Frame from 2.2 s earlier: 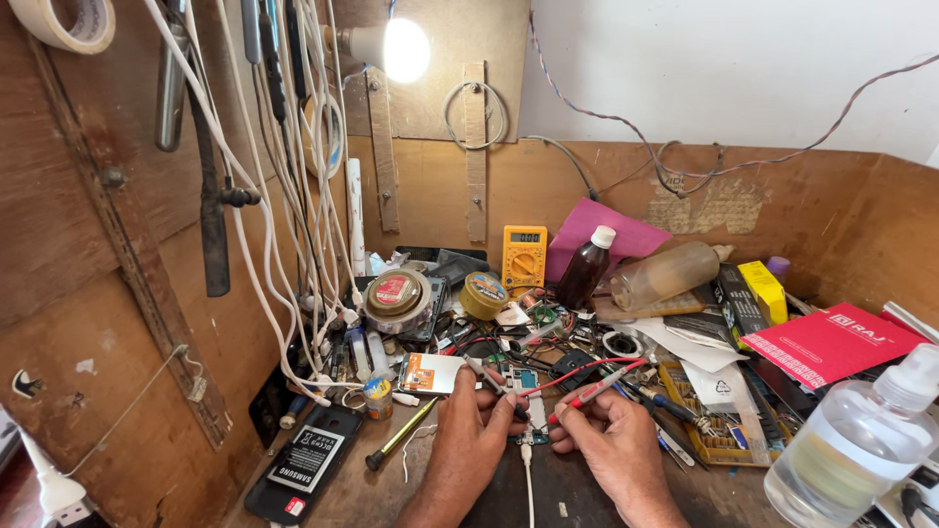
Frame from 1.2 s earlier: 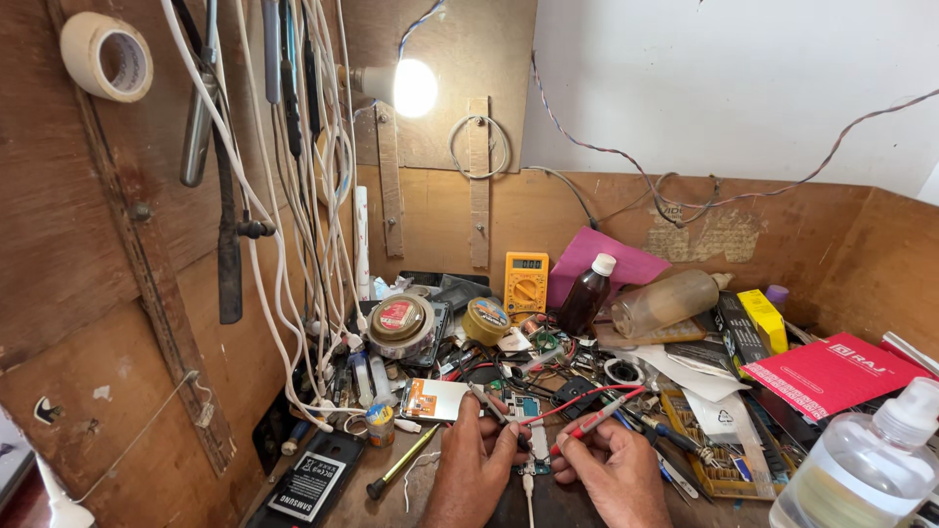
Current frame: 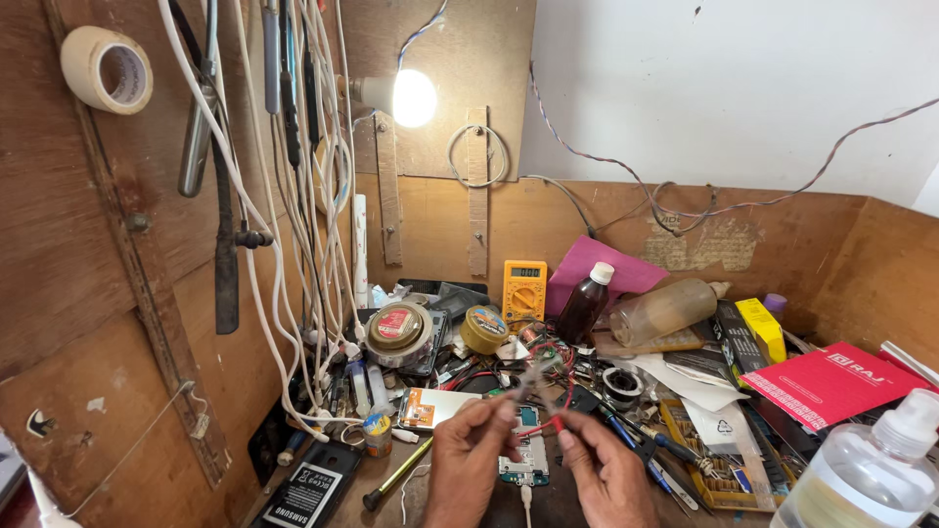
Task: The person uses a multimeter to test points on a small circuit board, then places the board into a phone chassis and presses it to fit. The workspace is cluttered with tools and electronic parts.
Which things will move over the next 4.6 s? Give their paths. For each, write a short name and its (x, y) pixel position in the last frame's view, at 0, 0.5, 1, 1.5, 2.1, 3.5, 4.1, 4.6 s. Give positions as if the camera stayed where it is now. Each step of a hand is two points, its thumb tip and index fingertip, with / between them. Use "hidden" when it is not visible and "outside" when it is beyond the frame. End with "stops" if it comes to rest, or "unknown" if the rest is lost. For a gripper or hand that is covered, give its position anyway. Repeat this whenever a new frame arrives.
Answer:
red multimeter probe: (550, 406) (525, 425) (475, 413) (494, 408) (498, 414) stops
black multimeter probe: (521, 390) (574, 409) (600, 419) (598, 425) (596, 428) stops
left hand: (511, 408)/(523, 395) (548, 428)/(549, 426) (490, 418)/(481, 407) (522, 422)/(505, 414) (522, 427)/(506, 416) stops
right hand: (568, 438)/(563, 414) (564, 438)/(558, 433) (581, 429)/(587, 416) (569, 439)/(568, 436) (566, 443)/(564, 441) stops

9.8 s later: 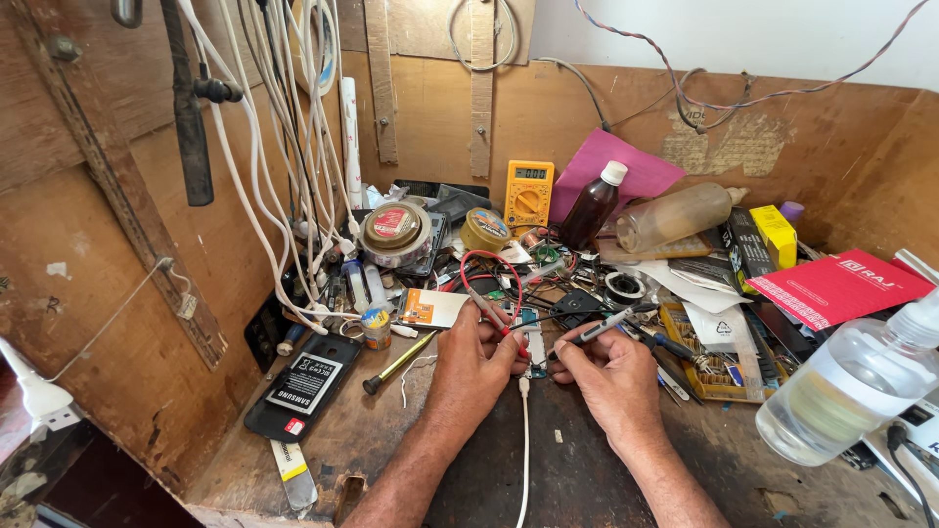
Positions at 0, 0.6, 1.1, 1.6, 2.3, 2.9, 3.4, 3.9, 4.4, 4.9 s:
red multimeter probe: (496, 320) (497, 321) (495, 322) (494, 321) (486, 307) (491, 284) (439, 244) (453, 291) stops
black multimeter probe: (597, 330) (597, 331) (597, 331) (596, 331) (597, 316) (564, 355) (572, 354) stops
phone circuit board: (531, 343) (531, 343) (531, 343) (531, 343) (531, 343) (531, 343) (531, 343) (532, 336) (535, 346) (526, 313)
white USB charging cable: (527, 450) (527, 450) (527, 450) (527, 450) (527, 450) (527, 450) (527, 450) (527, 450) (529, 445) (506, 433)
left hand: (517, 334)/(506, 321) (515, 336)/(505, 323) (515, 335)/(504, 324) (515, 336)/(504, 322) (513, 323)/(503, 309) (511, 304)/(502, 306) (456, 263)/(435, 252) (547, 361)/(488, 325) (538, 365)/(487, 329) (519, 327)/(516, 326)

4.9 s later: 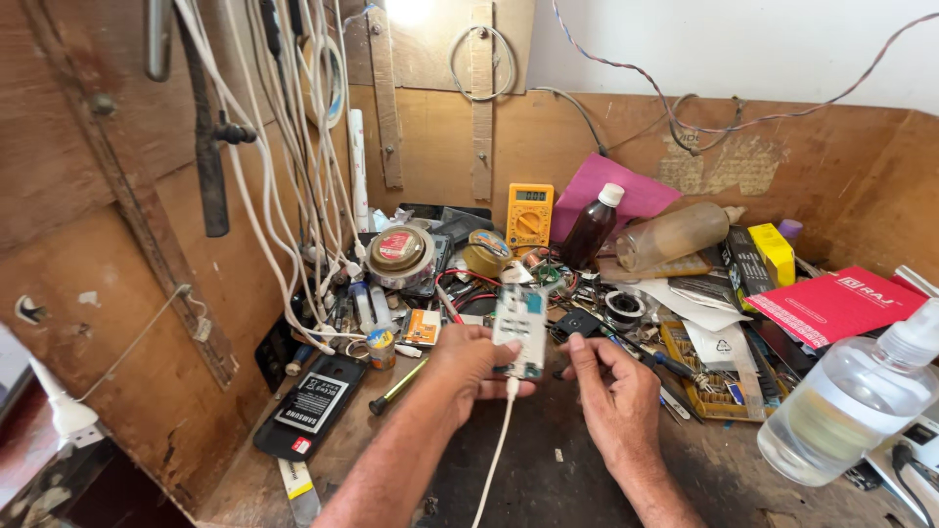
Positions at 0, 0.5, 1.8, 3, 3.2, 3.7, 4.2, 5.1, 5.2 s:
phone circuit board: (519, 331) (530, 349) (513, 311) (527, 298) (466, 250) (549, 334) (544, 348) (555, 345) (556, 346)
white USB charging cable: (499, 449) (496, 456) (496, 438) (537, 410) (525, 435) (513, 457) (498, 454) (396, 403) (395, 412)
left hand: (517, 345)/(515, 343) (526, 363)/(528, 340) (519, 334)/(526, 328) (528, 318)/(528, 320) (487, 265)/(487, 267) (546, 356)/(543, 363) (543, 371)/(541, 371) (390, 201)/(408, 181) (412, 227)/(430, 215)
right hand: (576, 339)/(567, 350) (575, 338)/(564, 354) (551, 351)/(545, 376) (538, 361)/(543, 387) (541, 367)/(547, 395) (569, 355)/(559, 359) (579, 337)/(561, 360) (572, 343)/(564, 363) (571, 344)/(563, 363)

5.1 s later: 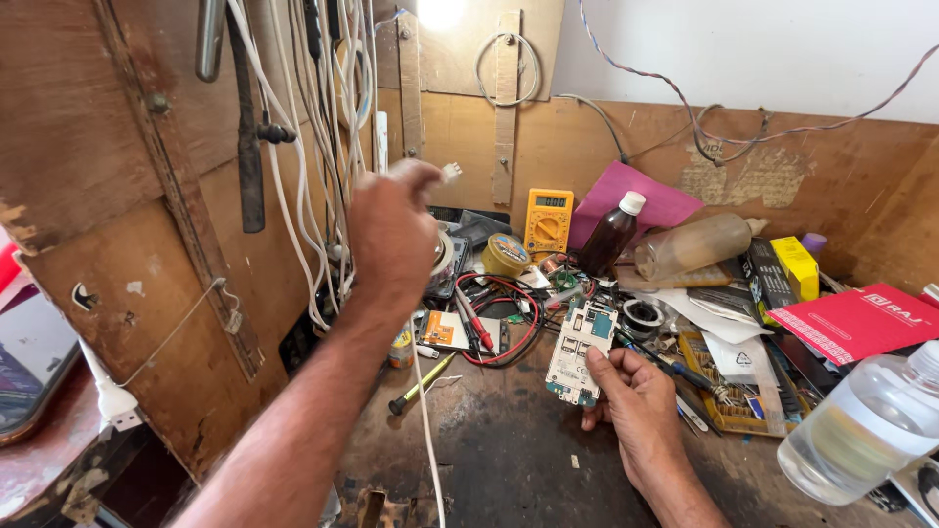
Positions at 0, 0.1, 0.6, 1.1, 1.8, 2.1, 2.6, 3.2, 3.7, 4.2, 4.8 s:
phone circuit board: (581, 353) (581, 355) (581, 355) (581, 355) (580, 355) (563, 349) (562, 348) (544, 339) stops
white USB charging cable: (423, 403) (419, 413) (454, 427) (446, 448) (444, 380) stops
left hand: (421, 205)/(439, 186) (440, 231)/(457, 220) (477, 306)/(479, 296) (489, 301)/(485, 291) (570, 341)/(578, 336) (542, 332)/(550, 331) (542, 330)/(556, 315) (543, 325)/(518, 297) (552, 328)/(520, 298) stops
right hand: (594, 353)/(585, 372) (593, 353)/(584, 372) (592, 352)/(585, 369) (594, 354)/(586, 370) (600, 351)/(583, 359) (592, 363)/(588, 355) (592, 365)/(585, 358) (571, 372)/(570, 359) (574, 374)/(575, 364) stops

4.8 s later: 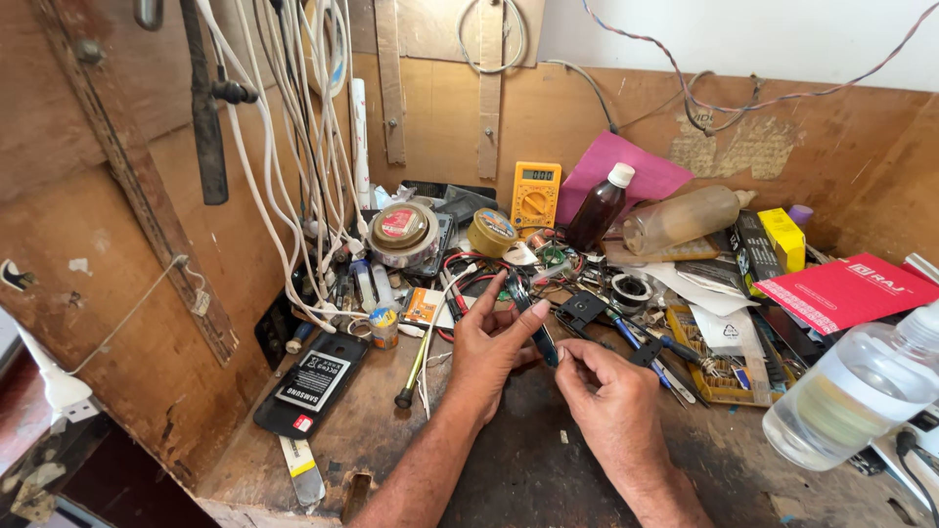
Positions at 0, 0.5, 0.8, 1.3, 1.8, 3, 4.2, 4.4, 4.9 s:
phone circuit board: (533, 320) (533, 318) (519, 321) (531, 335) (546, 339) (555, 340) (560, 342) (558, 339) (563, 347)
left hand: (541, 311)/(508, 273) (530, 309)/(508, 278) (503, 305)/(521, 301) (523, 316)/(542, 309) (535, 321)/(543, 318) (540, 330)/(540, 323) (532, 321)/(531, 321) stops
right hand: (561, 358)/(564, 343) (559, 356)/(561, 345) (573, 348)/(574, 345) (572, 347)/(571, 345) (569, 346)/(572, 357) (566, 343)/(581, 335) (546, 369)/(579, 327) (547, 367)/(580, 328) (566, 350)/(564, 354)

